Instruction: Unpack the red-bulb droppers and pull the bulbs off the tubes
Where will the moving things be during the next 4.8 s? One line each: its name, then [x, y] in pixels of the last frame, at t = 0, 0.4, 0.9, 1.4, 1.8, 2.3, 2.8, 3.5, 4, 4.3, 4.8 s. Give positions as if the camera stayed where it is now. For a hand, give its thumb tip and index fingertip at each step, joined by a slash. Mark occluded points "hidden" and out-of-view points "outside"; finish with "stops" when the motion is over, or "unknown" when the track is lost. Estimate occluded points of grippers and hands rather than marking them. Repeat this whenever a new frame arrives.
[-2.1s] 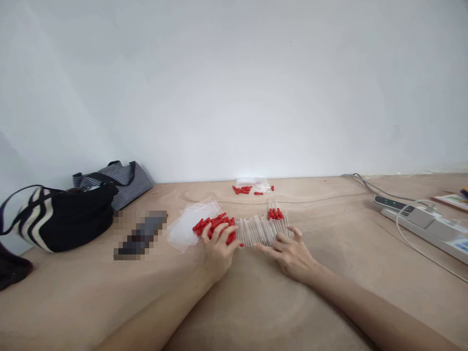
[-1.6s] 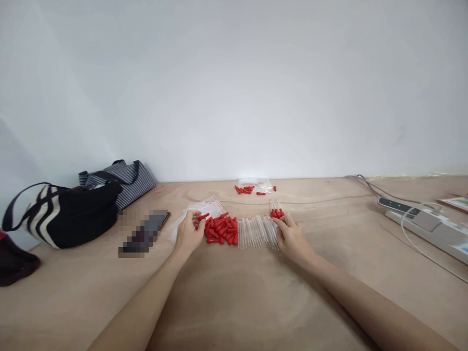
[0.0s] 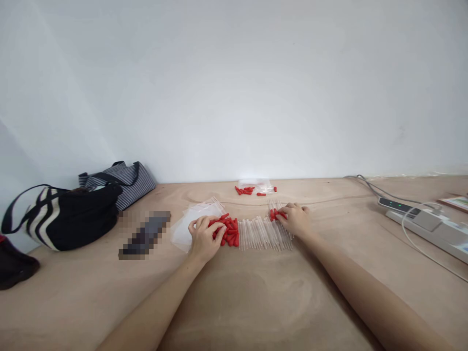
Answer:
red rubber bulb: [278, 214] [264, 244] [253, 252] [258, 253] [258, 255] [207, 224] [203, 235] hidden hidden hidden hidden
clear dropper tube: [277, 205] [262, 230] [268, 249] [271, 251] [271, 252] [287, 232] [265, 230] hidden hidden hidden hidden
red rubber bulb: hidden hidden hidden hidden hidden hidden hidden [281, 211] [280, 215] [283, 210] [258, 247]
clear dropper tube: hidden hidden hidden hidden hidden hidden hidden hidden hidden [280, 200] [278, 244]
left hand: [223, 227]/[224, 227] [250, 242]/[255, 246] [257, 253]/[255, 253] [255, 249]/[254, 252] [254, 251]/[256, 254] [219, 224]/[222, 225] [201, 239]/[201, 236] [228, 236]/[225, 239] [251, 258]/[251, 261] [252, 259]/[251, 261] [258, 250]/[260, 243]
right hand: [279, 213]/[279, 215] [272, 249]/[266, 248] [266, 250]/[258, 246] [274, 253]/[261, 250] [274, 255]/[258, 251] [290, 238]/[279, 228] [270, 231]/[262, 227] [277, 212]/[275, 212] [277, 209]/[282, 213] [280, 203]/[283, 211] [267, 249]/[268, 247]

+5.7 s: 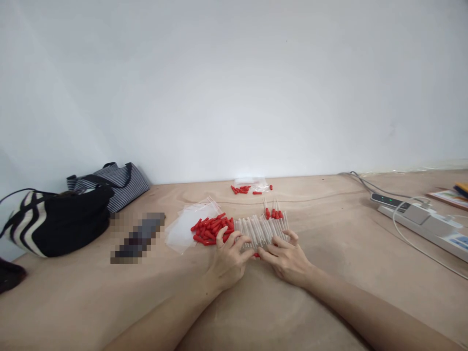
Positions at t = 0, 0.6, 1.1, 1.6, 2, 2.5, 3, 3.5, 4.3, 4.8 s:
red rubber bulb: [256, 254] [236, 238] [193, 232] [193, 229] hidden hidden hidden hidden hidden hidden
clear dropper tube: [268, 252] [284, 230] [279, 233] [282, 234] hidden hidden hidden hidden hidden hidden
red rubber bulb: hidden hidden hidden [268, 214] [267, 216] [275, 223] [252, 245] [256, 251] [197, 217] [200, 219]
clear dropper tube: hidden hidden hidden [266, 204] [264, 204] [283, 208] [268, 240] [269, 248] [286, 230] [282, 232]
left hand: [251, 253]/[255, 254] [234, 237]/[235, 237] [193, 232]/[190, 232] [194, 221]/[191, 222] [240, 245]/[241, 246] [246, 249]/[248, 249] [252, 247]/[252, 249] [249, 251]/[252, 253] [198, 218]/[194, 219] [199, 218]/[197, 220]
right hand: [269, 253]/[259, 254] [287, 234]/[274, 222] [283, 229]/[273, 223] [286, 216]/[282, 218] [265, 207]/[271, 211] [274, 213]/[275, 221] [271, 241]/[270, 237] [269, 250]/[258, 250] [290, 226]/[284, 227] [279, 230]/[277, 233]

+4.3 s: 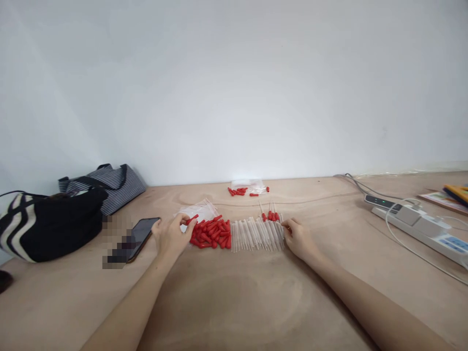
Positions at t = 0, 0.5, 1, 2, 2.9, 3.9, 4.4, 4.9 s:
red rubber bulb: hidden hidden [278, 217] [278, 226] [251, 256] [194, 226] [192, 226] hidden
clear dropper tube: hidden hidden [275, 207] [280, 211] [265, 253] [240, 235] [239, 236] hidden
left hand: [194, 220]/[190, 222] [195, 221]/[192, 223] [196, 222]/[193, 225] [221, 231]/[222, 230] [250, 255]/[249, 258] [201, 223]/[196, 223] [193, 221]/[190, 225] [187, 221]/[187, 222]
right hand: [286, 228]/[280, 229] [276, 232]/[273, 235] [277, 229]/[276, 231] [277, 211]/[278, 208] [263, 256]/[254, 259] [243, 236]/[239, 235] [267, 215]/[266, 216] [270, 215]/[272, 216]

